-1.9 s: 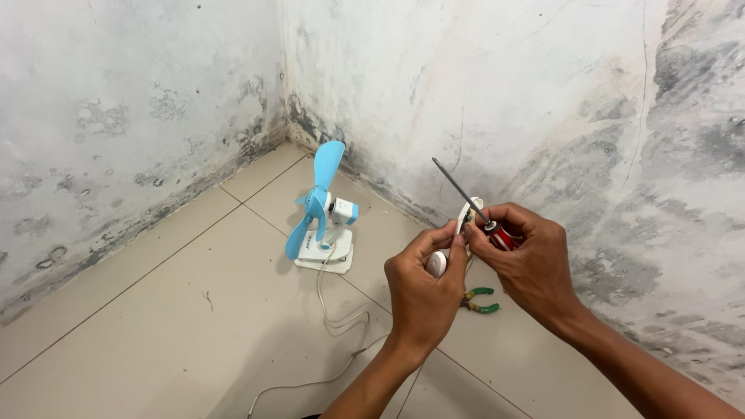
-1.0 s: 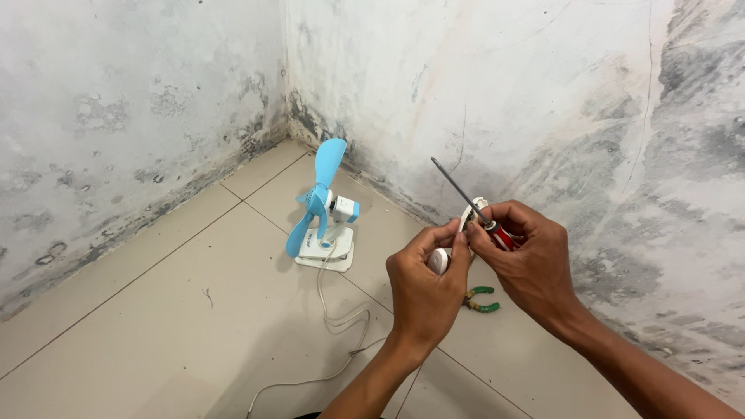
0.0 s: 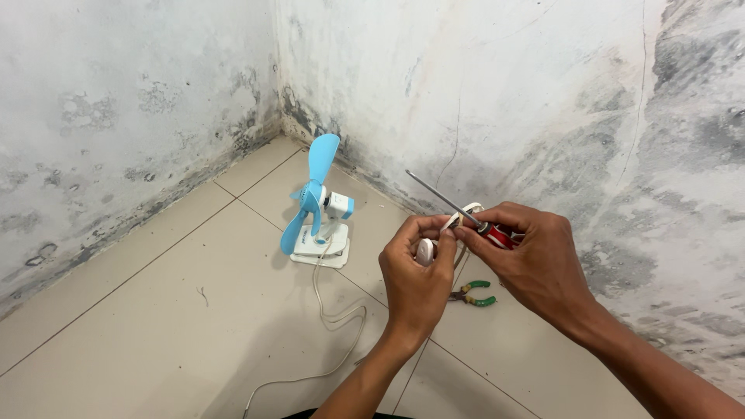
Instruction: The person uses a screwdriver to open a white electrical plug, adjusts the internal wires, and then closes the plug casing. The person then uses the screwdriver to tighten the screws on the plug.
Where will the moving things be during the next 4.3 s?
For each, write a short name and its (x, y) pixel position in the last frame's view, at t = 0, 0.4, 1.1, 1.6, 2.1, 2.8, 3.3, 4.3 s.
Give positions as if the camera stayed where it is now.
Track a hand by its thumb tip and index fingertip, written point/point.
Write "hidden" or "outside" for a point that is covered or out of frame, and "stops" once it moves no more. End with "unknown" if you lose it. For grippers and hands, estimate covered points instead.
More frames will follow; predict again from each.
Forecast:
red-handled screwdriver: (480, 225) (482, 223) (479, 230) (477, 230) (478, 232) (482, 228) (483, 230) (496, 216)
white oval plug cover: (426, 250) (431, 253) (429, 250) (429, 251) (431, 251) (437, 254) stops
right hand: (464, 233)/(465, 222) (469, 233)/(471, 221) (466, 234)/(471, 209) (464, 235)/(470, 220) (464, 234)/(473, 221) (470, 232)/(478, 220) (471, 233)/(479, 219) (479, 227)/(473, 218)

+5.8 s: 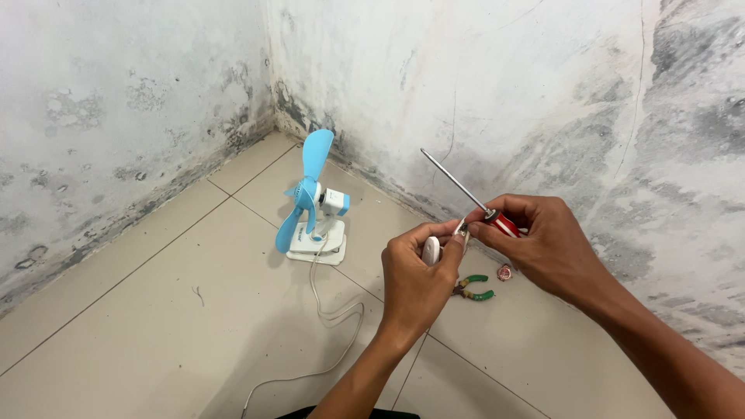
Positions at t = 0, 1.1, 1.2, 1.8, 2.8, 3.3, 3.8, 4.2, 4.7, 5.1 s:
red-handled screwdriver: (488, 214) (483, 217) (484, 217) (490, 212) (489, 213) (487, 217) (484, 219) (484, 221) (489, 217) (503, 209)
white plug body with wires and cord: (463, 225) (469, 218) (470, 218) (471, 215) (469, 217) (468, 217) (470, 217) (472, 218) (474, 214) (476, 211)
right hand: (471, 221)/(470, 226) (472, 232)/(480, 225) (472, 232)/(480, 225) (478, 225)/(476, 222) (478, 222)/(482, 220) (476, 227)/(480, 219) (472, 230)/(480, 221) (473, 234)/(481, 228) (478, 229)/(479, 227) (482, 222)/(487, 218)

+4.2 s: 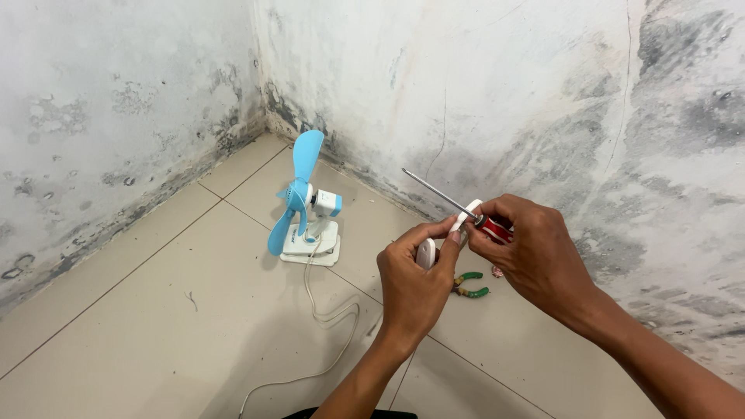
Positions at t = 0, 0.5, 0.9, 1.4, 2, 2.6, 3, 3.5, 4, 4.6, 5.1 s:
red-handled screwdriver: (477, 219) (482, 214) (496, 206) (494, 203) (494, 207) (498, 210) (489, 209) (492, 208) (490, 209) (498, 203) (500, 202)
white plug body with wires and cord: (466, 215) (467, 212) (469, 208) (467, 208) (465, 213) (467, 213) (470, 209) (470, 207) (474, 210) (476, 207) (479, 205)
left hand: (456, 233)/(458, 219) (460, 236)/(461, 219) (462, 232)/(463, 214) (463, 232)/(461, 214) (459, 237)/(458, 218) (461, 237)/(458, 218) (455, 233)/(457, 216) (462, 234)/(459, 212) (460, 234)/(463, 222) (458, 235)/(462, 238) (461, 236)/(468, 237)
right hand: (466, 232)/(475, 226) (472, 227)/(473, 224) (476, 219)/(480, 215) (481, 214)/(479, 205) (473, 221)/(479, 208) (470, 222)/(472, 216) (465, 216)/(463, 224) (463, 212)/(464, 220) (461, 216)/(461, 225) (467, 209)/(468, 215) (470, 206)/(469, 215)

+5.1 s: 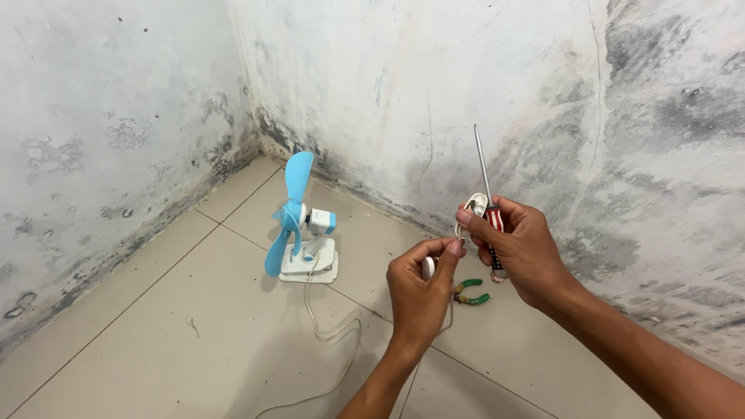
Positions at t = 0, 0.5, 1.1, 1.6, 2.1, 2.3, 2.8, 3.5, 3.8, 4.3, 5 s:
red-handled screwdriver: (491, 207) (486, 215) (485, 212) (471, 211) (474, 216) (475, 219) (506, 201) (418, 216) (453, 192) (476, 193) (440, 215)
white plug body with wires and cord: (471, 212) (468, 216) (457, 226) (456, 232) (457, 230) (457, 230) (437, 220) (388, 170) (370, 155) (385, 186) (391, 202)
white oval plug cover: (428, 267) (423, 256) (416, 257) (414, 258) (414, 260) (412, 260) (402, 247) (383, 215) (414, 188) (442, 172) (402, 197)
left hand: (457, 244)/(463, 244) (456, 240)/(456, 229) (447, 241)/(451, 231) (446, 243)/(450, 235) (446, 243)/(448, 236) (446, 244)/(449, 236) (428, 233)/(430, 224) (388, 186)/(388, 178) (364, 171)/(364, 163) (374, 203)/(373, 192) (388, 219)/(388, 204)
right hand: (462, 214)/(463, 222) (459, 223)/(459, 226) (469, 213)/(464, 229) (459, 217)/(456, 234) (455, 223)/(455, 233) (453, 224)/(455, 236) (469, 203)/(470, 209) (399, 232)/(404, 231) (425, 200)/(420, 188) (453, 188)/(443, 179) (409, 217)/(405, 203)

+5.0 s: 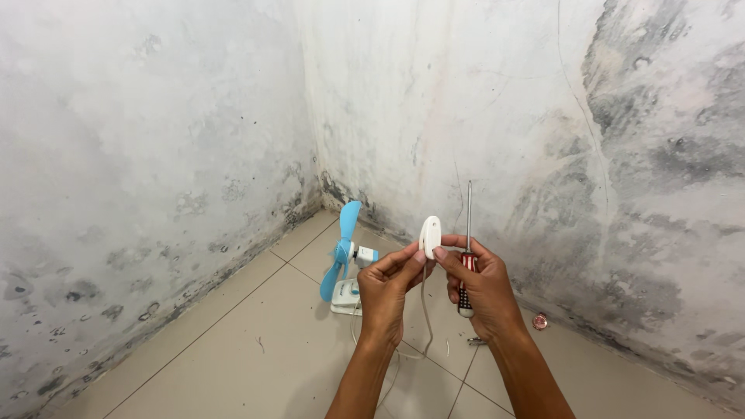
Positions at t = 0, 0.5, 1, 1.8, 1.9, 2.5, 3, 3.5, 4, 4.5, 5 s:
red-handled screwdriver: (468, 253) (479, 253) (477, 254) (478, 255) (481, 256) (488, 253) (486, 256) (503, 254) stops
white plug body with wires and cord: (424, 241) (433, 242) (431, 248) (432, 245) (432, 244) (438, 247) (438, 254) (456, 256) (458, 254) stops
white oval plug cover: (433, 236) (442, 238) (438, 244) (440, 244) (441, 244) (446, 246) (445, 255) (464, 257) (467, 254) (473, 251) (473, 253)
left hand: (421, 255)/(422, 243) (429, 257)/(428, 244) (425, 262)/(427, 249) (422, 261)/(424, 246) (424, 261)/(425, 245) (424, 261)/(432, 250) (428, 257)/(433, 262) (444, 258)/(448, 263) (441, 257)/(455, 251) (451, 264)/(450, 256) (440, 273)/(447, 260)
right hand: (439, 253)/(437, 242) (445, 253)/(446, 225) (437, 258)/(444, 224) (438, 257)/(449, 223) (440, 257)/(451, 224) (444, 258)/(455, 225) (446, 267)/(451, 233) (464, 261)/(465, 237) (468, 249)/(466, 237) (480, 242)/(471, 237) (477, 246)/(471, 241)

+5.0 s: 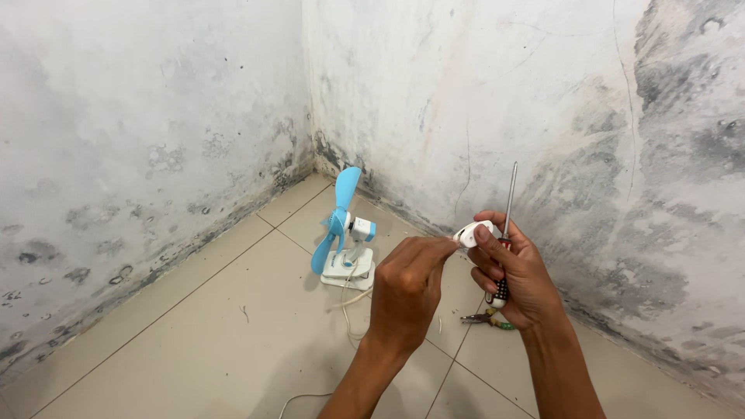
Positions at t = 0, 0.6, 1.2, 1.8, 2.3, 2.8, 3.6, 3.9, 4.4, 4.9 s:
red-handled screwdriver: (505, 237) (498, 239) (494, 252) (492, 254) (503, 243) (497, 243) (493, 236) (496, 237) (528, 231) (525, 235)
white plug body with wires and cord: (468, 233) (476, 232) (456, 238) (452, 238) (461, 231) (452, 230) (439, 227) stops
white oval plug cover: (477, 234) (486, 233) (457, 245) (452, 245) (468, 237) (460, 232) (476, 233) (472, 235) (494, 226) (491, 228)
left hand: (443, 254)/(451, 241) (462, 257)/(471, 245) (444, 251)/(445, 228) (441, 254)/(444, 226) (451, 254)/(452, 225) (445, 247)/(446, 232) (425, 238)/(432, 221) (435, 242)/(435, 223) (435, 239)/(437, 223) (426, 235)/(435, 221)
right hand: (482, 227)/(476, 221) (499, 226)/(473, 228) (451, 248)/(458, 227) (448, 249)/(452, 229) (465, 240)/(463, 216) (464, 242)/(459, 226) (495, 234)/(460, 215) (489, 237)/(461, 216) (509, 231)/(489, 208) (506, 234)/(485, 208)

